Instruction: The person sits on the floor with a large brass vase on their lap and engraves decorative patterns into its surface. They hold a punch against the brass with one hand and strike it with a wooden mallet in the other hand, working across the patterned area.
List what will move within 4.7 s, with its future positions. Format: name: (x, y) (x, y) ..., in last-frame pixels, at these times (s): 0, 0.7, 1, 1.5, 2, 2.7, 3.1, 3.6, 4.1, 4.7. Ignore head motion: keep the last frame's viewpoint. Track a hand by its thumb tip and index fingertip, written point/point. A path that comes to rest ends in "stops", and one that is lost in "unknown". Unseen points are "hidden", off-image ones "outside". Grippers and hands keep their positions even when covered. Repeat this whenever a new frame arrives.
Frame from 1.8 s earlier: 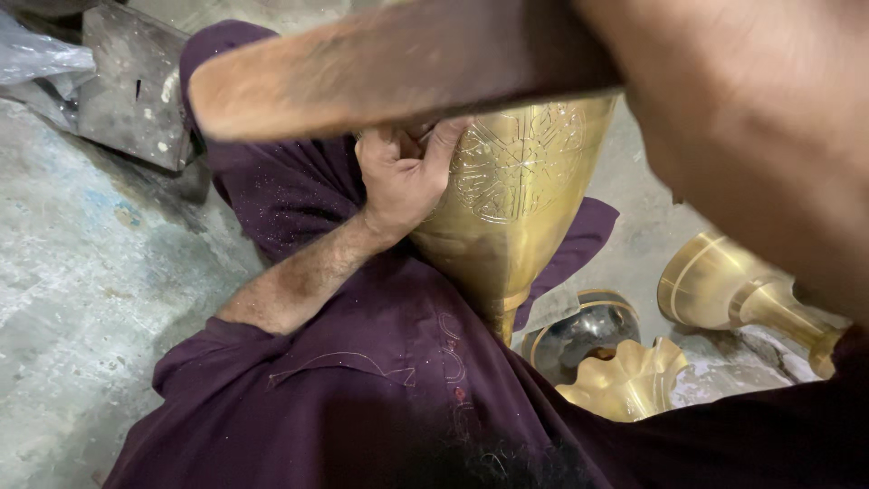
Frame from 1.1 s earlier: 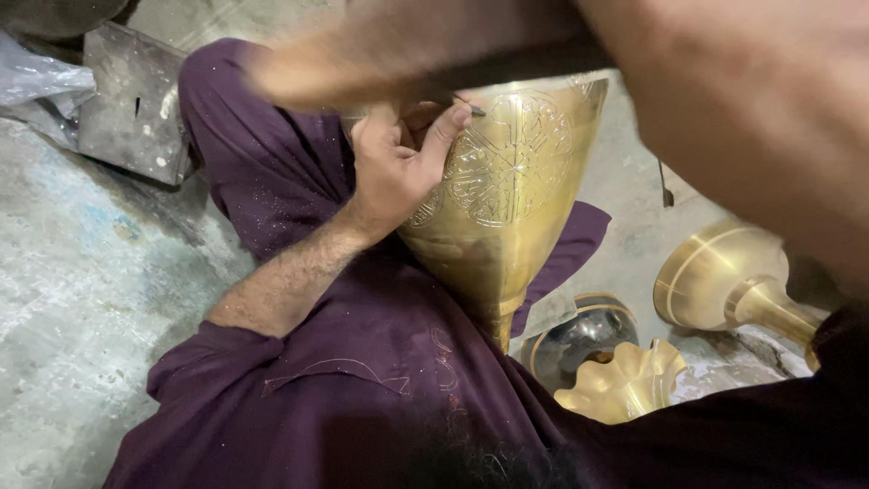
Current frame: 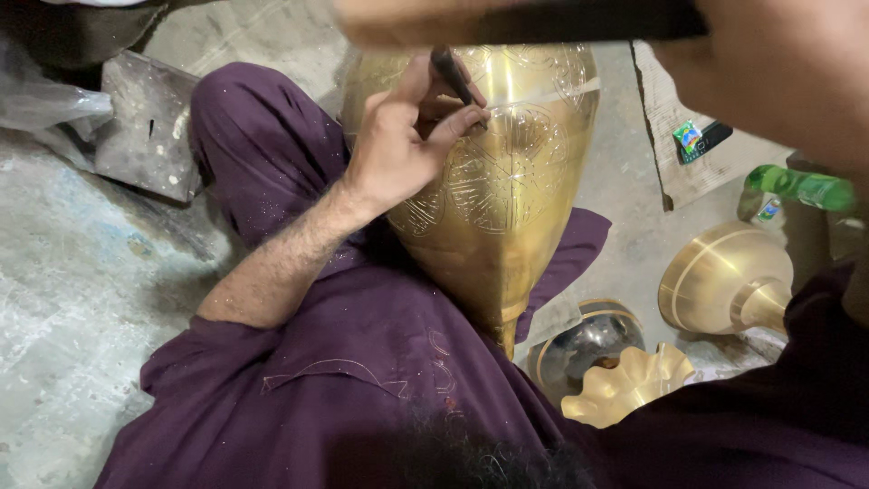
wooden bar mallet: (570, 19) (717, 26) (632, 48) (719, 84) (737, 79) (671, 30) outside outside outside hidden
dark metal engraving punch: (460, 84) (494, 72) (508, 85) (531, 91) (518, 83) (491, 58) (468, 35) (470, 51) (471, 68) outside
left hand: (466, 114)/(459, 76) (489, 108)/(492, 71) (496, 111)/(511, 72) (507, 123)/(550, 74) (501, 114)/(531, 65) (485, 91)/(498, 47) (484, 67)/(473, 32) (489, 68)/(470, 49) (504, 39)/(496, 15) outside
right hand: (650, 38)/(665, 18) (675, 53)/(701, 19) (670, 75)/(716, 24) (665, 125)/(718, 93) (670, 118)/(732, 71) (683, 52)/(726, 10) outside outside outside unknown

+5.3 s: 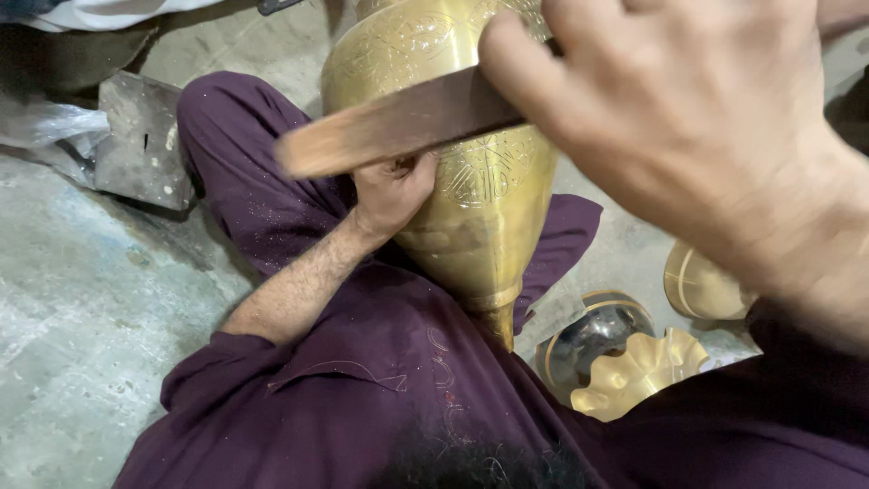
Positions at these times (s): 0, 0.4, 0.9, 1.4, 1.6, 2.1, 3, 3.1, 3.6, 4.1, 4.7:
wooden bar mallet: (455, 109) outside outside (715, 18) (648, 124) (638, 197) (661, 138) (712, 109) (643, 83) (649, 75) (633, 52)
dark metal engraving punch: (402, 166) (460, 113) (490, 82) outside (541, 10) (511, 125) (497, 108) (494, 95) (485, 79) (472, 78) (463, 76)
left hand: (437, 141)/(430, 120) (500, 93)/(496, 78) (511, 87)/(494, 80) (512, 23)/outside (512, 65)/outside (477, 137)/(536, 123) (469, 123)/(516, 89) (467, 118)/(511, 80) (459, 108)/(495, 63) (452, 110)/(482, 59) (449, 107)/(470, 56)
right hand: (539, 38)/(569, 25) outside outside (726, 86)/(778, 44) (621, 172)/(657, 139) (581, 210)/(619, 195) (617, 166)/(661, 156) (621, 157)/(664, 144) (616, 124)/(666, 88) (624, 124)/(670, 93) (621, 97)/(659, 53)

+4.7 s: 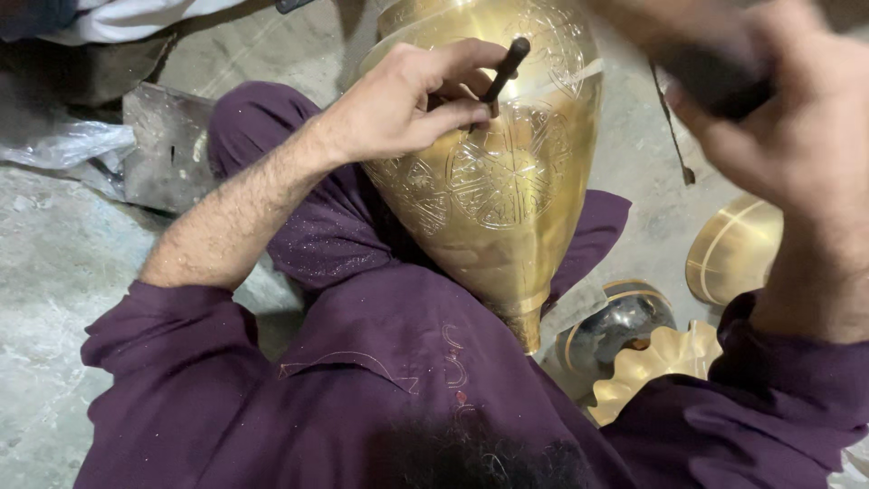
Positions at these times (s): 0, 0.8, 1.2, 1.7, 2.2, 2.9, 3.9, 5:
wooden bar mallet: (695, 48) (674, 19) (614, 20) (539, 21) (636, 47) (696, 221) (723, 199) (608, 134)
dark metal engraving punch: (500, 76) (446, 91) (437, 91) (437, 93) (495, 83) (536, 158) (551, 129) (499, 93)
left hand: (484, 110)/(509, 54) (456, 121)/(447, 82) (454, 119)/(438, 84) (456, 115)/(443, 86) (487, 116)/(500, 56) (500, 167)/(561, 151) (510, 144)/(574, 122) (485, 132)/(505, 75)
right hand: (676, 97)/(727, 50) (651, 40)/(691, 44) unknown

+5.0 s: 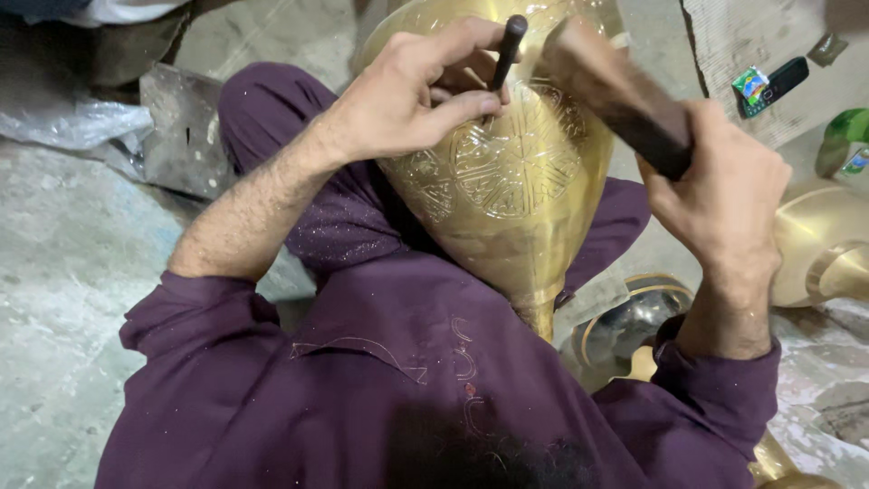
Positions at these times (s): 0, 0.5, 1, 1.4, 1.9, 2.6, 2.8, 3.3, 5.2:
wooden bar mallet: (627, 106) (761, 52) (706, 25) (589, 33) (484, 85) (643, 46) (643, 16) (459, 52) outside
dark metal engraving punch: (504, 61) (498, 68) (452, 80) (430, 98) (441, 110) (460, 32) (437, 46) hidden (468, 28)
left hand: (490, 105)/(510, 41) (480, 101)/(493, 42) (461, 112)/(450, 62) (452, 117)/(427, 85) (453, 124)/(443, 105) (471, 62)/outside (461, 69)/(437, 34) (460, 104)/(449, 86) (489, 62)/(468, 15)
right hand: (650, 147)/(687, 116) (716, 99)/(748, 63) (713, 59)/(712, 17) (687, 60)/(675, 32) (629, 63)/(562, 50) (684, 92)/(718, 43) (696, 49)/(724, 3) (617, 20)/outside outside

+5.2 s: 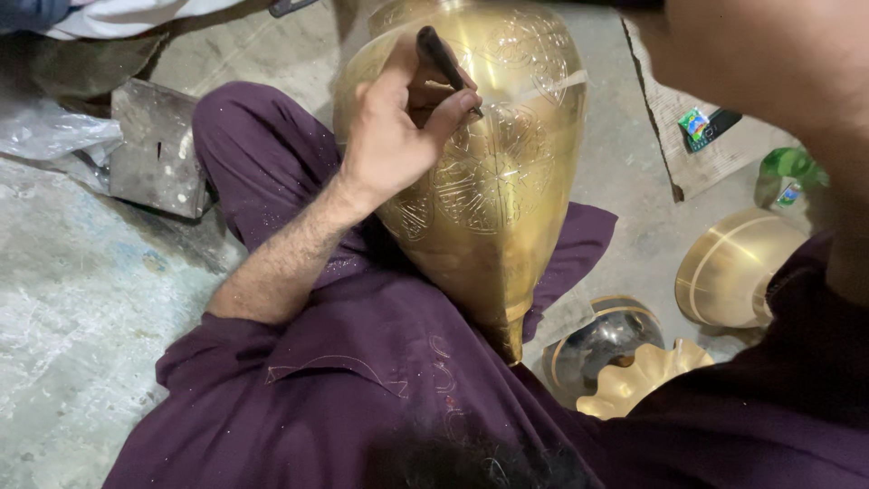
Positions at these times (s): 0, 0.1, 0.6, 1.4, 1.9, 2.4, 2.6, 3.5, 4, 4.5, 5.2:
wooden bar mallet: (618, 4) (628, 3) outside (690, 99) (731, 102) (660, 129) (639, 177) (593, 185) (663, 110) (708, 54) (611, 45)
dark metal engraving punch: (447, 67) (455, 64) (494, 44) (543, 58) (537, 67) (570, 102) (567, 126) (560, 76) (547, 86) (503, 56) (434, 108)
left hand: (465, 98)/(447, 56) (469, 96)/(454, 52) (492, 84)/(494, 25) (522, 93)/(567, 23) (511, 98)/(539, 39) (535, 121)/(595, 77) (529, 138)/(591, 119) (525, 116)/(575, 80) (509, 107)/(561, 61) (487, 95)/(504, 29) (457, 124)/(429, 96)
right hand: (647, 3)/(669, 19) (649, 7)/(669, 22) (670, 31)/outside (650, 149)/(689, 129) (664, 128)/(700, 101) (660, 169)/(704, 150) (643, 194)/(676, 193) (597, 214)/(624, 201) (663, 147)/(710, 127) (667, 88)/(696, 43) (641, 61)/(658, 64)

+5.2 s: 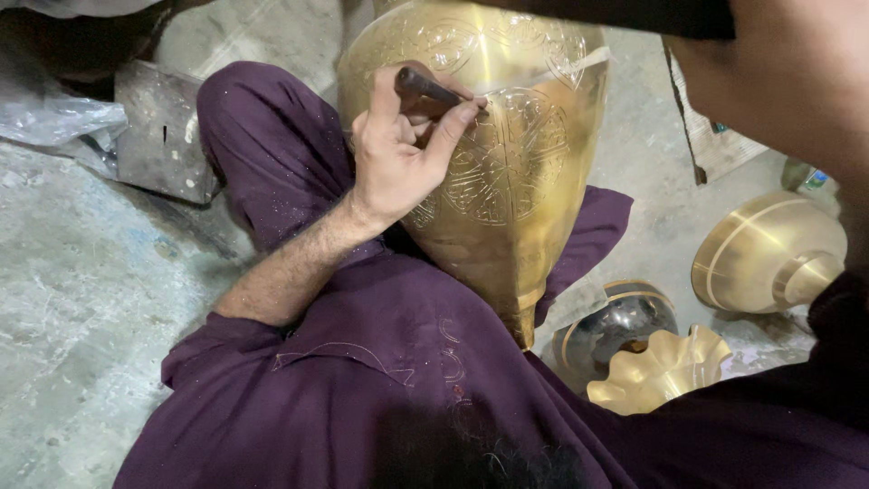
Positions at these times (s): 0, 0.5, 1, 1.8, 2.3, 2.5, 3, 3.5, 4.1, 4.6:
wooden bar mallet: (638, 14) (626, 10) (676, 10) (656, 17) (637, 94) (622, 139) (600, 230) (705, 219) (726, 68) outside
dark metal engraving punch: (437, 90) (462, 67) (502, 55) (503, 68) (512, 40) (550, 103) (540, 154) (549, 125) (515, 42) (467, 33)
left hand: (463, 107)/(432, 76) (473, 96)/(460, 58) (495, 90)/(502, 41) (495, 96)/(505, 42) (498, 87)/(537, 2) (507, 119)/(572, 90) (501, 139)/(557, 170) (503, 129)/(564, 128) (486, 83)/(524, 18) (459, 78)/(468, 10)
right hand: (673, 32)/(692, 34) (698, 35)/(722, 47) (720, 34)/(732, 25) (717, 42)/(749, 2) (644, 153)/(686, 114) (606, 194)/(645, 166) (594, 218)/(620, 222) (624, 204)/(662, 201) (704, 113)/(761, 71) (723, 4)/outside

